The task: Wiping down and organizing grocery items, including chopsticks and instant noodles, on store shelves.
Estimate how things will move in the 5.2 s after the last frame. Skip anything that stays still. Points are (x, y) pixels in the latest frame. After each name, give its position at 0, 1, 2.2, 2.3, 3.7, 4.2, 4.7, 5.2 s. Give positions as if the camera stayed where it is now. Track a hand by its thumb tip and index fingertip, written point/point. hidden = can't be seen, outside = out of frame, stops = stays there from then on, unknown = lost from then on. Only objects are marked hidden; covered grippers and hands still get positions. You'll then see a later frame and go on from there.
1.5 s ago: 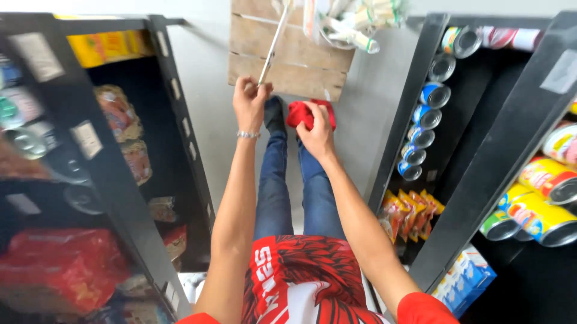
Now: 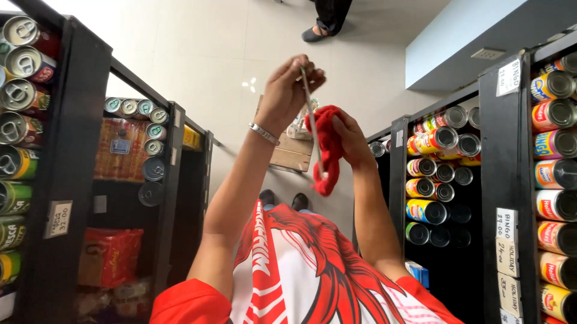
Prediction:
wrapped pair of chopsticks: (312, 121) (332, 92) (296, 124) (301, 125) hidden hidden hidden hidden
red cloth: (326, 147) (320, 135) (311, 135) (314, 142) (313, 160) (308, 137) (287, 127) (287, 127)
clear plastic jar of chopsticks: (302, 124) (302, 124) (302, 124) (302, 124) (305, 111) (262, 126) (271, 128) (223, 180)
left hand: (292, 58)/(305, 59) (313, 122)/(316, 103) (297, 129)/(298, 123) (300, 128)/(300, 124) (295, 119)/(289, 106) (255, 136)/(246, 131) (259, 145)/(251, 133) (236, 214)/(187, 202)
right hand: (331, 118)/(316, 119) (321, 108)/(316, 108) (306, 113)/(307, 114) (314, 117)/(314, 117) (319, 139)/(319, 136) (314, 111)/(310, 111) (289, 124)/(285, 112) (253, 197)/(237, 168)

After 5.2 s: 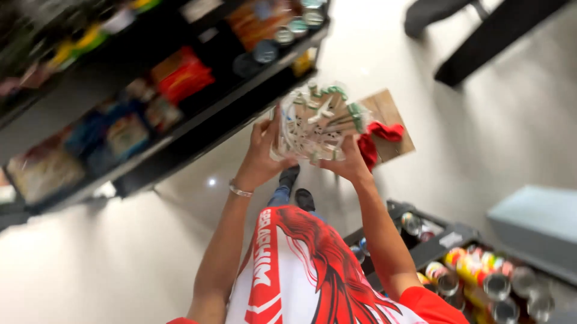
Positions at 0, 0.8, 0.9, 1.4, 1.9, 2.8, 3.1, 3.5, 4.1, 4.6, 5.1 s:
clear plastic jar of chopsticks: (316, 126) (104, 279) (101, 277) (104, 265) (94, 277) outside outside outside outside outside outside
left hand: (296, 160)/(277, 111) (144, 293)/(70, 287) (140, 292)/(64, 286) (155, 274)/(61, 276) (148, 280)/(64, 289) outside outside outside outside outside outside
right hand: (316, 162)/(328, 128) (147, 293)/(126, 241) (149, 287)/(125, 239) (159, 270)/(121, 224) (150, 281)/(107, 236) outside/(35, 287) outside outside outside outside outside

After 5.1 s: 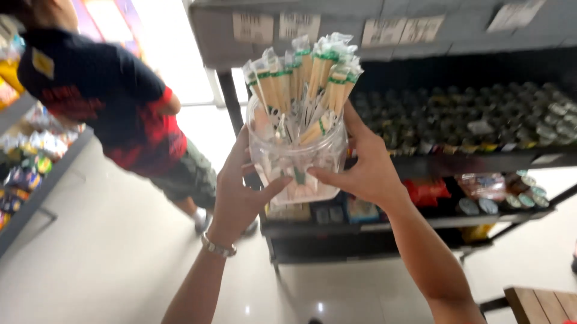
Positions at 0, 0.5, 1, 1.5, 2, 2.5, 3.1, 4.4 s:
clear plastic jar of chopsticks: (299, 131) (300, 57) outside outside outside outside outside hidden
left hand: (289, 180)/(248, 122) (287, 101)/(241, 29) outside outside outside outside outside (475, 285)/(482, 258)
right hand: (313, 168)/(339, 92) (318, 85)/outside outside outside outside outside outside outside/(535, 319)

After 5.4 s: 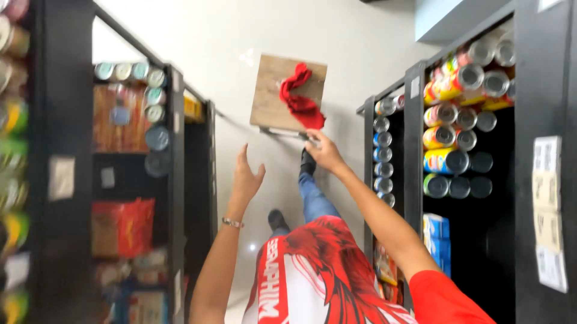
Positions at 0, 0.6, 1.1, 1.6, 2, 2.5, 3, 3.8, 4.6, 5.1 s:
red cloth: (298, 96) (298, 96) (295, 94) (299, 103) (271, 156) (234, 226) (271, 321) (246, 213) (276, 163) (268, 119)
left hand: (262, 163)/(244, 141) (284, 114)/(272, 108) (288, 103)/(287, 107) (278, 135)/(268, 129) (246, 155)/(249, 138) (300, 289)/(261, 262) outside (251, 244)/(229, 245) (259, 153)/(254, 154) (264, 127)/(250, 123)
right hand: (306, 144)/(307, 131) (301, 112)/(306, 103) (303, 117)/(307, 90) (294, 120)/(297, 118) (278, 168)/(265, 150) (233, 223)/(222, 220) outside (259, 265)/(235, 240) (276, 168)/(269, 146) (265, 111)/(268, 110)

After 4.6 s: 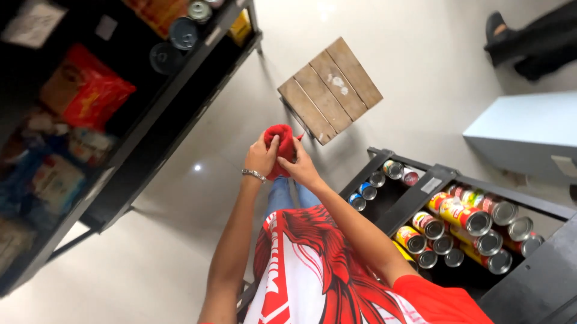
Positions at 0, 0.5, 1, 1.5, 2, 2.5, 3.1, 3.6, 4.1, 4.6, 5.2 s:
red cloth: (280, 147) (303, 98) (295, 95) (295, 95) (295, 95) (295, 95) (295, 95) (295, 95) (295, 95) (295, 95) hidden
left hand: (276, 135)/(270, 131) (297, 109)/(288, 94) (274, 135)/(269, 126) (240, 163)/(222, 150) (195, 244)/(175, 232) (171, 277)/(152, 265) (162, 278)/(143, 265) (149, 303)/(117, 293) outside outside outside
right hand: (279, 159)/(288, 135) (308, 93)/(311, 93) (313, 134)/(310, 132) (287, 133)/(286, 119) (231, 221)/(227, 203) (195, 248)/(188, 233) (187, 240)/(180, 227) (155, 283)/(140, 266) outside/(93, 314) (43, 296)/outside outside

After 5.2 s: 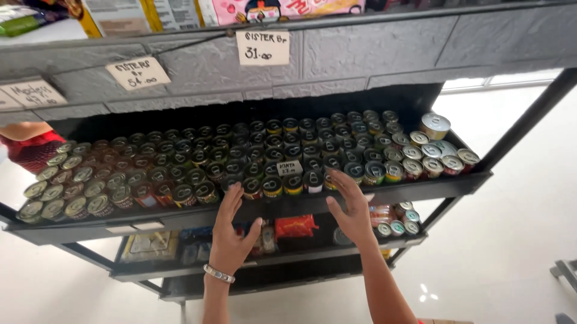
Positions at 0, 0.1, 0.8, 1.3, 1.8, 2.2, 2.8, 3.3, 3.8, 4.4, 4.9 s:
pink instant noodle multipack: (284, 11) (284, 11) (284, 11) (284, 11) (284, 11) outside outside outside outside (474, 189) (492, 323)
left hand: (259, 220)/(235, 185) (258, 216)/(233, 180) (258, 177)/(228, 139) (250, 136)/(218, 98) (242, 76)/(191, 16) outside outside outside outside (425, 209)/(408, 119) (487, 302)/(474, 276)
right hand: (329, 199)/(336, 173) (327, 192)/(333, 168) (331, 157)/(341, 131) (357, 101)/(376, 68) (353, 30)/outside outside outside outside outside (480, 238)/outside outside

